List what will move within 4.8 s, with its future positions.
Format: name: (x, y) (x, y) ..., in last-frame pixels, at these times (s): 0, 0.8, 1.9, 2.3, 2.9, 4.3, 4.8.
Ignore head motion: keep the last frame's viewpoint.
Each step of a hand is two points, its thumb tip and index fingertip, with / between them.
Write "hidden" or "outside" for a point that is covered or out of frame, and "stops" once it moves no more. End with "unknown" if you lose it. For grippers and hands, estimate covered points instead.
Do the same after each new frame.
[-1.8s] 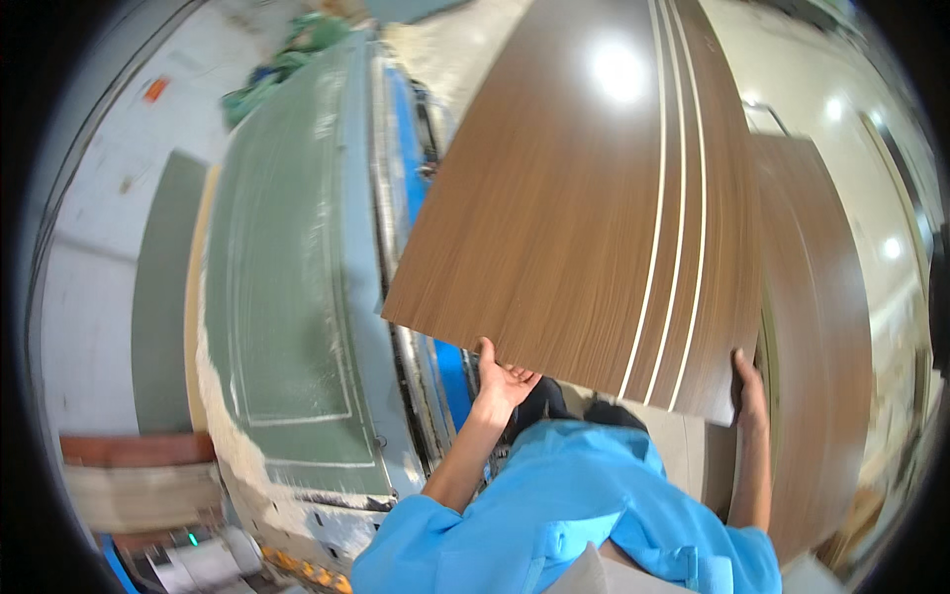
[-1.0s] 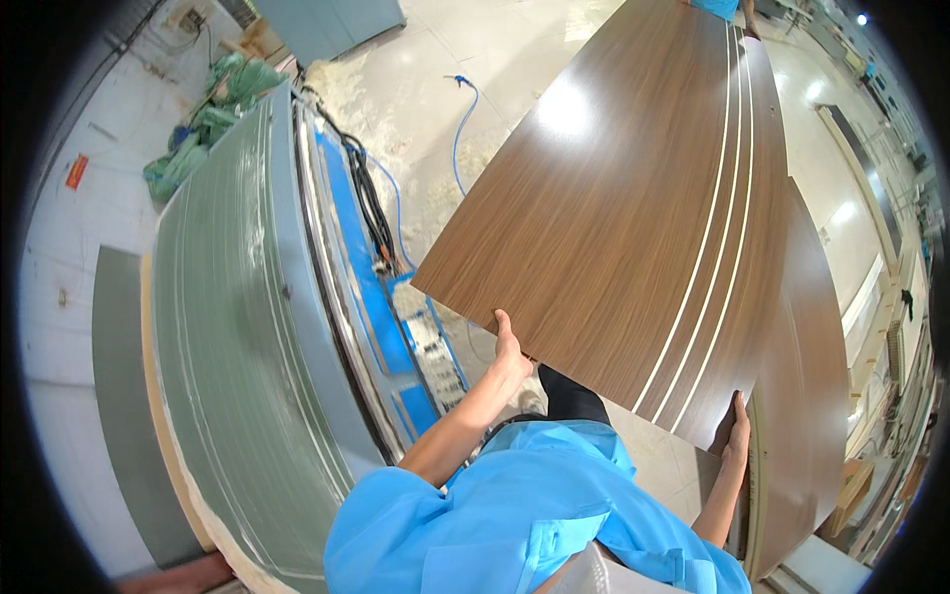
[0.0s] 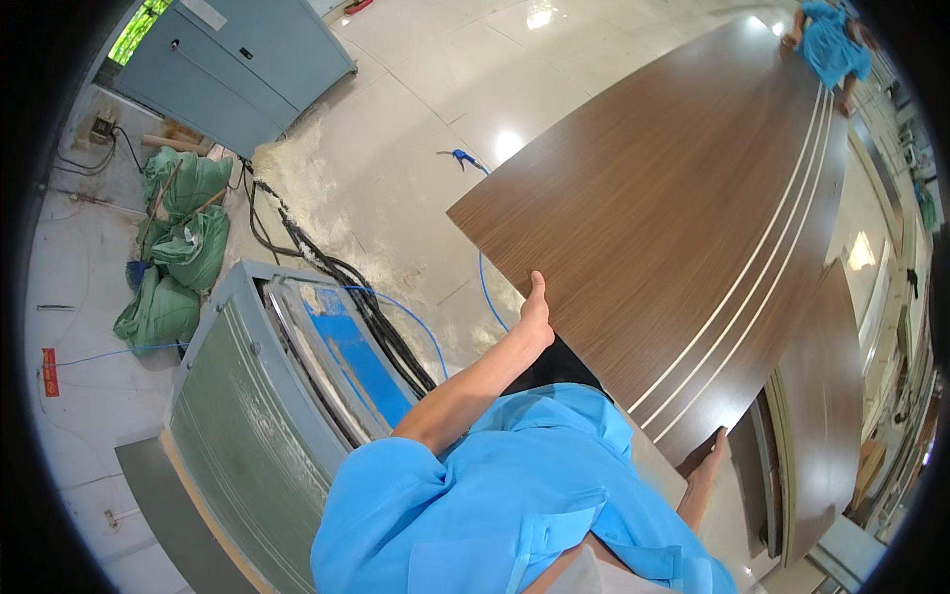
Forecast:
brown wood-grain door panel with three white stripes: (698, 208) (548, 123) (530, 148) (531, 142) (526, 113) (500, 54) (464, 133)
blue air blow gun with hose: (462, 156) (462, 156) (462, 156) (462, 156) (462, 156) (462, 156) (452, 175)
left hand: (536, 269)/(556, 283) (434, 123)/(451, 142) (416, 128)/(429, 151) (421, 124)/(435, 147) (415, 85)/(429, 108) (377, 62)/(374, 83) (391, 71)/(386, 92)
right hand: (724, 426)/(705, 416) (585, 275)/(585, 296) (570, 302)/(561, 313) (574, 293)/(565, 306) (517, 219)/(511, 236) (432, 149)/(435, 162) (455, 176)/(467, 176)

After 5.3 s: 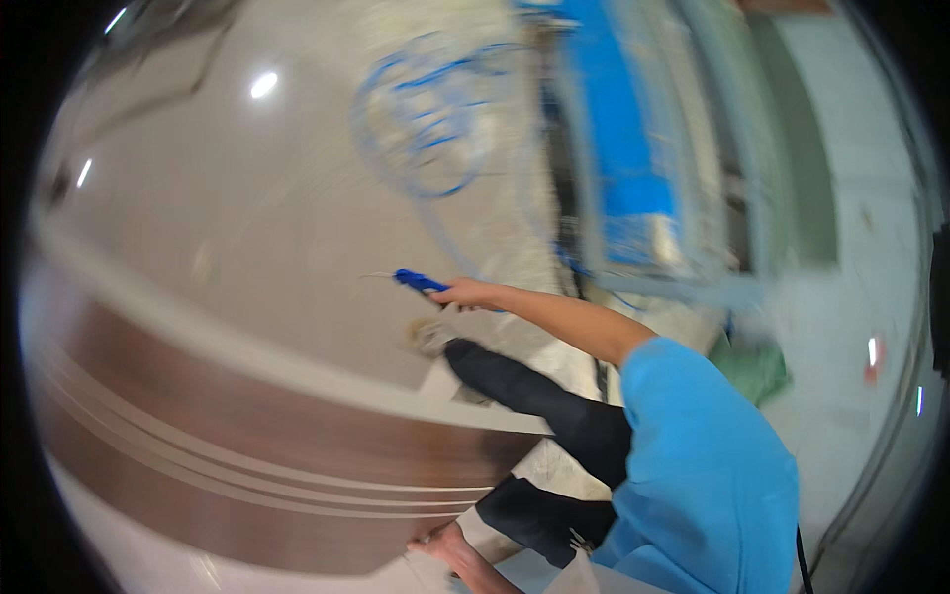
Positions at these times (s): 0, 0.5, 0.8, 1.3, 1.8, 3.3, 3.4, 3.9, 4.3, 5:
brown wood-grain door panel with three white stripes: (237, 445) (127, 419) (141, 459) (459, 253) outside outside outside hidden outside outside
blue air blow gun with hose: (420, 282) (902, 333) (847, 326) (787, 223) (760, 94) (745, 53) (741, 21) outside outside (799, 240)
left hand: (398, 543)/(412, 514) (391, 555)/(392, 532) (417, 557)/(410, 540) (627, 428)/(600, 462) (618, 300)/(593, 328) (617, 31)/(602, 39) (620, 35)/(605, 42) (627, 56)/(610, 66) (638, 82)/(618, 94) (603, 230)/(559, 239)
right hand: (434, 298)/(438, 301) (860, 308)/(846, 285) (820, 310)/(807, 300) (762, 225)/(753, 228) (738, 100)/(731, 103) (728, 56)/(724, 55) (725, 23)/(720, 21) outside outside (776, 242)/(768, 234)

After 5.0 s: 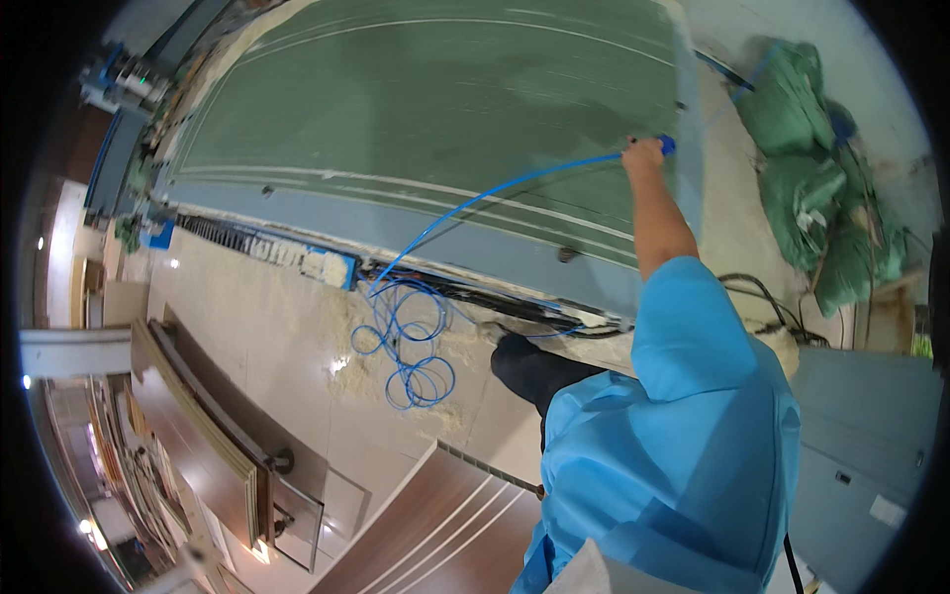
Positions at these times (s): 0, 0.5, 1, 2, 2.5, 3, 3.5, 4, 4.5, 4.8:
brown wood-grain door panel with three white stripes: (423, 552) (496, 589) (570, 580) (689, 518) (773, 435) (807, 388) (781, 287) (735, 166) (735, 152) (737, 112)
blue air blow gun with hose: (663, 146) (679, 198) (681, 201) hidden hidden hidden hidden (644, 386) stops
left hand: (527, 483)/(524, 489) (613, 503)/(606, 508) (681, 497)/(671, 504) (786, 455)/(775, 443) (821, 439)/(810, 422) (804, 469)/(802, 458) (813, 434)/(801, 430) (863, 413)/(835, 423) (903, 320)/(888, 339) (926, 258)/(916, 287)
right hand: (654, 142)/(641, 141) (704, 206)/(709, 222) (738, 216)/(739, 226) (782, 355)/(772, 368) (834, 317)/(815, 327) (845, 258)/(819, 263) (777, 170)/(755, 182) (705, 138)/(699, 160) (679, 146)/(677, 163) (684, 153)/(692, 174)

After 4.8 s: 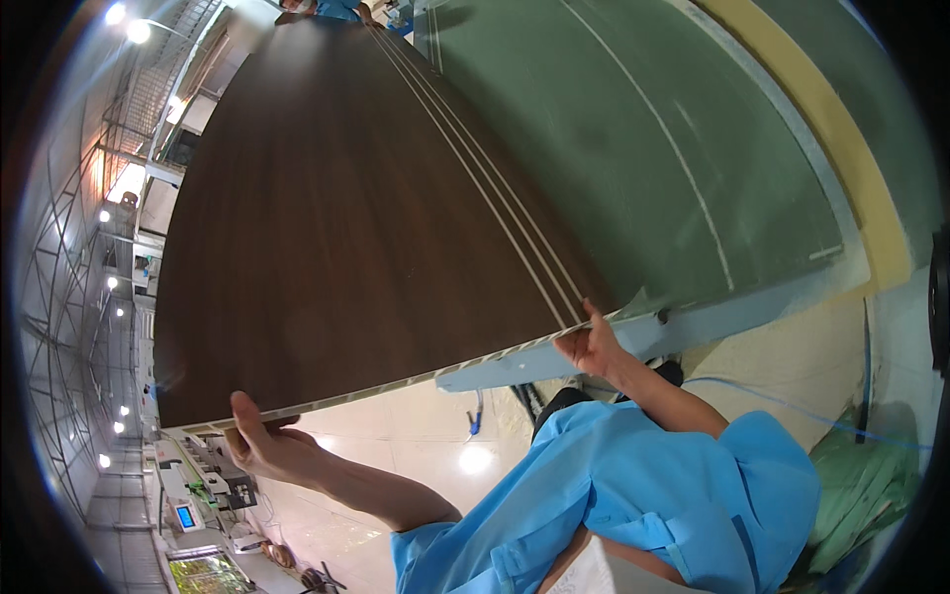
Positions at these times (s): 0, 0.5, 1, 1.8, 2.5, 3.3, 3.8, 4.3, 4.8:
brown wood-grain door panel with three white stripes: (349, 200) (488, 176) (631, 69) (605, 70) (577, 77) (551, 146) (556, 130) (553, 148) (564, 169)
left hand: (233, 394)/(243, 399) (289, 229)/(327, 173) (612, 289)/(637, 293) (590, 303)/(595, 297) (516, 294)/(524, 291) (525, 281)/(533, 277) (543, 283)/(547, 283) (536, 294)/(545, 293) (505, 312)/(510, 317)
right hand: (586, 301)/(562, 316) outside unknown

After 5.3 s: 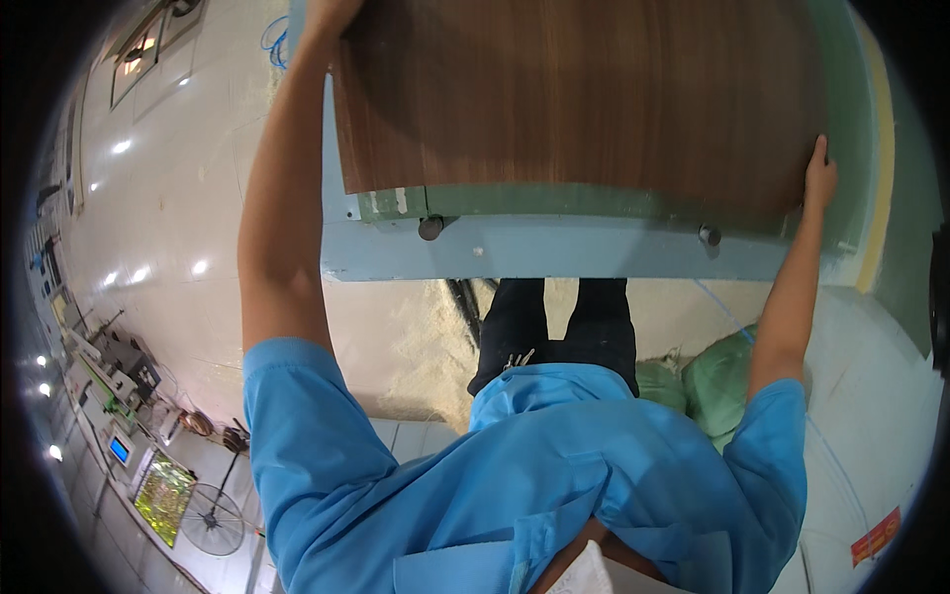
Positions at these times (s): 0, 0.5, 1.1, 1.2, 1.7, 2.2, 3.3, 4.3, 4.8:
brown wood-grain door panel with three white stripes: (586, 59) (574, 88) (596, 43) (585, 66) (590, 74) outside outside outside outside
left hand: outside outside (337, 43)/(333, 46) (335, 50)/(337, 47) (352, 105)/(342, 81) (354, 122)/(342, 106) (263, 223)/(258, 201) unknown
right hand: (820, 134)/(826, 156) (821, 150)/(827, 167) (815, 170)/(823, 190) (816, 169)/(822, 189) (821, 164)/(829, 182) (816, 171)/(822, 185) (519, 62)/(596, 66) unknown

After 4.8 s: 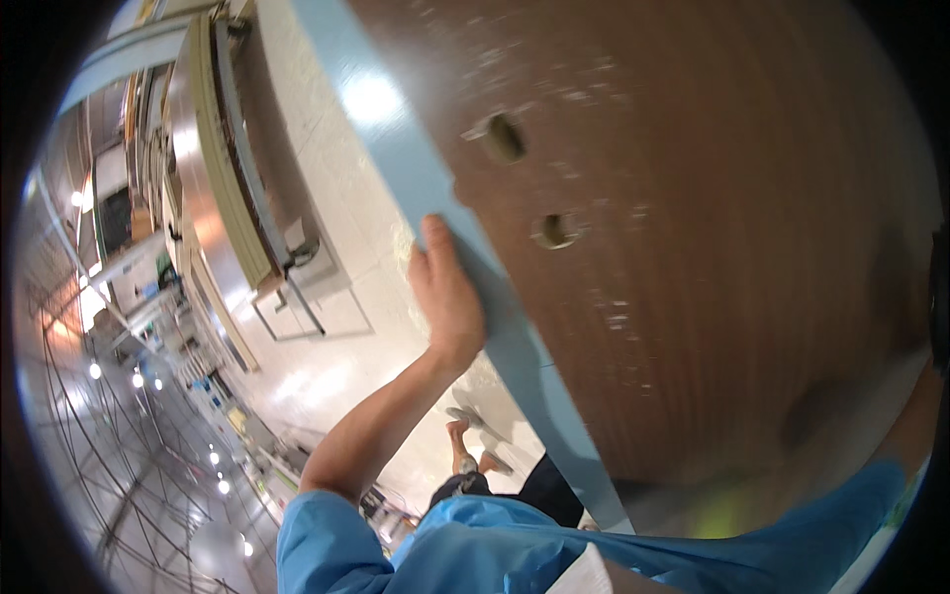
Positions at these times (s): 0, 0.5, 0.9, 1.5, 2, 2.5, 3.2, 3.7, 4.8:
brown wood-grain door panel with three white stripes: (659, 490) outside outside stops
left hand: (424, 223)/(459, 231) (434, 215)/(456, 220) (460, 302)/(478, 282) (398, 513)/(387, 502) (384, 531)/(385, 531) (481, 540)/(489, 534) (495, 546)/(498, 542) (507, 567)/(512, 562) outside

